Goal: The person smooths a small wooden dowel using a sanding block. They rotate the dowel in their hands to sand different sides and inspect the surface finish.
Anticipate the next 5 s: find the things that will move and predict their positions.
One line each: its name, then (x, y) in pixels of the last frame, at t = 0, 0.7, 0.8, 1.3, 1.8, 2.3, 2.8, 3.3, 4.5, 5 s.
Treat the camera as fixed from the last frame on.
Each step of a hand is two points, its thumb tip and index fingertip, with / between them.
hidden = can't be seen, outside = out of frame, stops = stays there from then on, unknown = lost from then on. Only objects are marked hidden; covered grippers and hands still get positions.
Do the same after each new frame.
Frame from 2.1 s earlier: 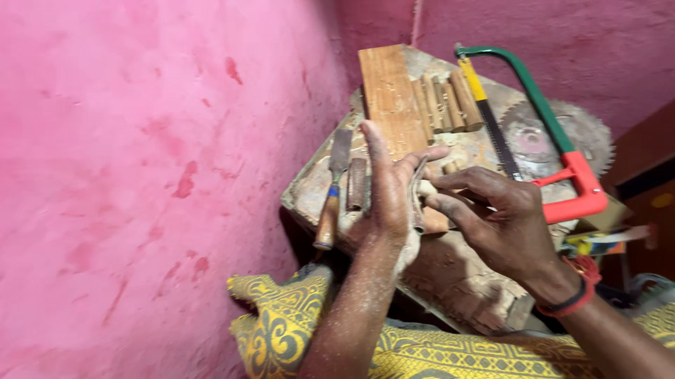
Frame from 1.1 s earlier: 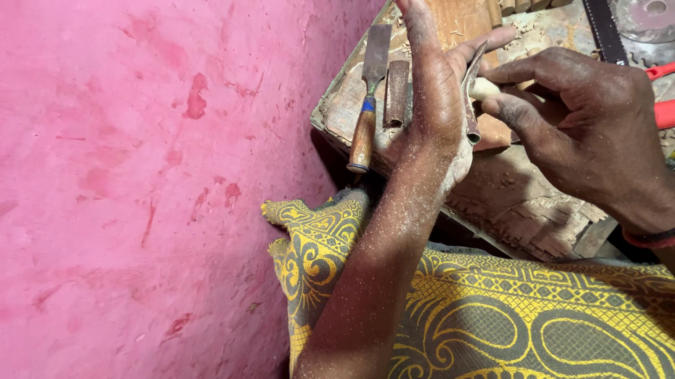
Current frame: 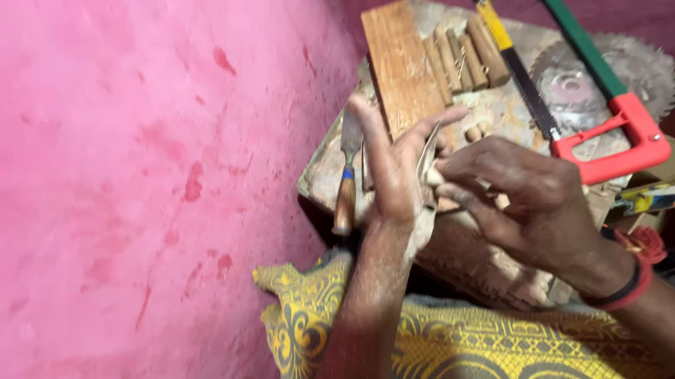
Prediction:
pale wooden dowel with rounded head: (437, 177) (442, 174) (437, 181) (435, 185) (433, 181) (434, 178) (433, 179) (432, 183) (441, 188) (426, 191)
folded sandpaper strip: (425, 168) (427, 173) (423, 175) (423, 176) (421, 174) (429, 173) (422, 171) (418, 175) (413, 176) (413, 178)
left hand: (350, 105)/(464, 107) (355, 118)/(460, 122) (352, 112)/(460, 115) (347, 114)/(458, 117) (348, 113)/(455, 116) (356, 118)/(465, 125) (346, 111)/(460, 115) (348, 119)/(452, 124) (345, 115)/(444, 124) (340, 112)/(454, 120)
right hand: (451, 186)/(446, 163) (450, 179)/(444, 161) (448, 185)/(443, 165) (446, 190)/(440, 171) (443, 184)/(437, 168) (443, 185)/(436, 169) (446, 187)/(442, 170) (444, 190)/(437, 173) (444, 203)/(439, 181) (443, 197)/(435, 175)

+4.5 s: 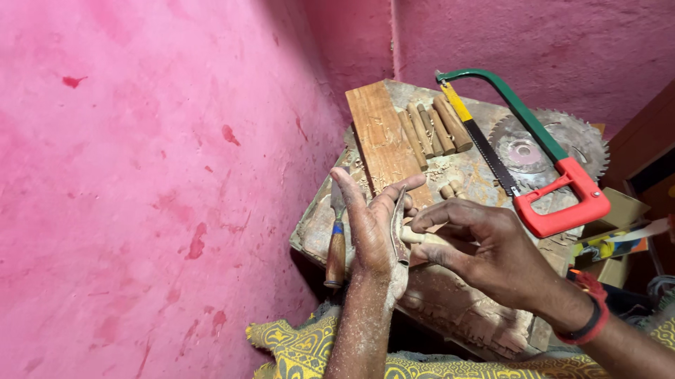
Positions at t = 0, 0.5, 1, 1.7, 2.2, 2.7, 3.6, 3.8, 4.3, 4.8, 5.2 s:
pale wooden dowel with rounded head: (424, 238) (409, 243) (412, 242) (417, 218) (415, 215) (418, 214) (413, 237) (414, 237) (418, 232) (420, 226) (409, 236)
left hand: (333, 174)/(424, 179) (329, 173)/(432, 177) (332, 179)/(431, 181) (342, 179)/(439, 182) (341, 180)/(433, 182) (345, 178)/(437, 184) (336, 175)/(437, 180) (338, 177)/(433, 183) (341, 177)/(434, 183) (338, 173)/(434, 180) (330, 173)/(427, 174)
right hand: (428, 253)/(422, 231) (425, 249)/(416, 229) (425, 243)/(416, 225) (424, 227)/(421, 218) (426, 227)/(425, 217) (426, 227)/(425, 216) (424, 234)/(419, 227) (423, 234)/(416, 230) (424, 231)/(419, 225) (427, 239)/(417, 218) (425, 244)/(419, 229)

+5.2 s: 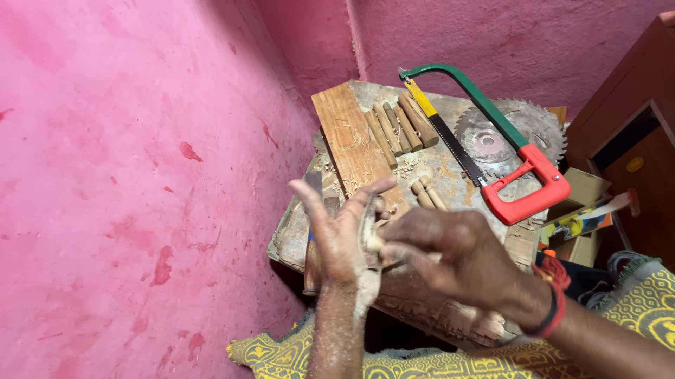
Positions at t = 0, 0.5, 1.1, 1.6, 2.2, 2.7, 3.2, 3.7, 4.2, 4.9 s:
pale wooden dowel with rounded head: (377, 243) (377, 233) (378, 244) (376, 246) (383, 222) (383, 225) (382, 230) (384, 240) (382, 245) (385, 234)
left hand: (292, 188)/(392, 179) (293, 192)/(394, 181) (288, 190)/(394, 177) (292, 191)/(394, 181) (305, 194)/(402, 185) (302, 189)/(399, 181) (302, 193)/(398, 185) (298, 188)/(398, 180) (294, 185)/(398, 180) (304, 190)/(402, 185)
right hand: (393, 250)/(385, 235) (388, 239)/(383, 227) (388, 247)/(383, 241) (387, 245)/(382, 235) (392, 234)/(389, 222) (390, 237)/(387, 226) (397, 236)/(387, 222) (397, 240)/(387, 227) (396, 241)/(387, 228) (394, 234)/(384, 223)

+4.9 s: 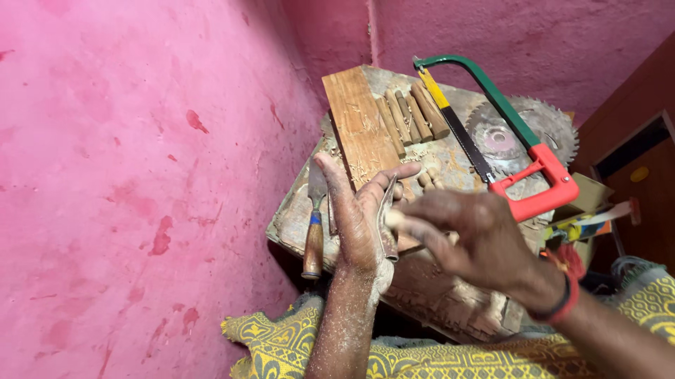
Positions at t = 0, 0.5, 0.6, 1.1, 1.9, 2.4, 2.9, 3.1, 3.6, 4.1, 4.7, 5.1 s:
pale wooden dowel with rounded head: (397, 220) (398, 212) (393, 234) (392, 228) (391, 215) (391, 218) (393, 224) (392, 231) (393, 228) (390, 226) (424, 209) (415, 231)
folded sandpaper strip: (385, 220) (386, 221) (381, 220) (380, 220) (381, 221) (380, 221) (379, 220) (381, 221) (382, 220) (380, 218) (369, 233) (363, 217)
left hand: (318, 169)/(415, 172) (321, 167)/(417, 175) (313, 160)/(416, 168) (315, 162)/(407, 171) (315, 173)/(409, 174) (309, 164)/(410, 167) (312, 170)/(411, 171) (311, 159)/(414, 166) (315, 163)/(414, 170) (312, 165)/(411, 169) (365, 184)/(380, 174) (348, 175)/(356, 163)
right hand: (406, 220)/(397, 209) (407, 217)/(404, 209) (404, 226)/(399, 215) (404, 231)/(396, 222) (400, 220)/(392, 212) (402, 223)/(397, 219) (400, 225)/(397, 218) (400, 226)/(397, 215) (401, 224)/(394, 216) (400, 223)/(393, 222) (437, 184)/(410, 195) (378, 247)/(389, 253)

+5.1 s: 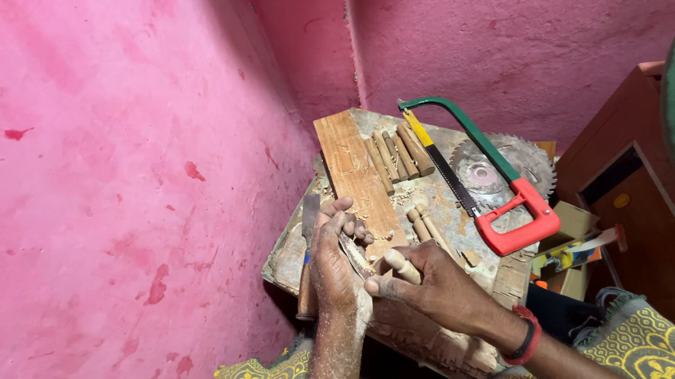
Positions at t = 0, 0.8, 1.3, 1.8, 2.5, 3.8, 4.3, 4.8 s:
pale wooden dowel with rounded head: (406, 270) (464, 259) (460, 262) (455, 263) (459, 258) (459, 227) (459, 229) (466, 205)
folded sandpaper strip: (355, 257) (374, 213) (373, 214) (372, 208) (379, 213) (385, 214) (408, 213) (431, 201)
left hand: (339, 217)/(347, 204) (350, 205)/(350, 208) (347, 203)/(350, 212) (349, 208)/(350, 220) (358, 211)/(359, 228) (381, 212)/(373, 214) (401, 220)/(399, 217) (427, 234)/(427, 222)
right hand: (371, 288)/(382, 292) (433, 215)/(444, 224) (422, 221)/(430, 227) (435, 231)/(416, 212) (426, 213)/(435, 226) (415, 229)/(408, 226) (425, 227)/(428, 230) (428, 203)/(431, 218)

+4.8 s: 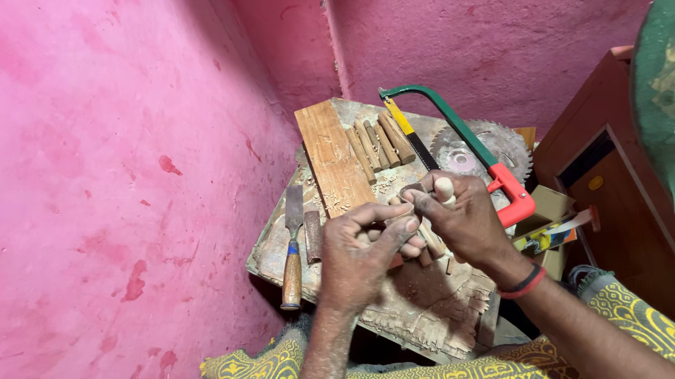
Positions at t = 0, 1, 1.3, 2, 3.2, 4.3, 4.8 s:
pale wooden dowel with rounded head: (446, 195) (453, 202) (425, 244) (419, 233) (388, 243) (386, 219) (384, 247)
folded sandpaper strip: (411, 192) (391, 182) (360, 205) (362, 209) (309, 213) (340, 226) (337, 222)
left hand: (407, 225)/(408, 213) (347, 199)/(351, 193) (343, 201)/(341, 186) (362, 205)/(348, 183) (333, 208)/(348, 211) (362, 217)/(380, 198) (368, 213)/(375, 195)
right hand: (409, 194)/(413, 208) (416, 195)/(410, 181) (391, 240)/(378, 215) (381, 244)/(381, 220) (400, 233)/(362, 246) (395, 234)/(378, 209) (391, 244)/(367, 235)

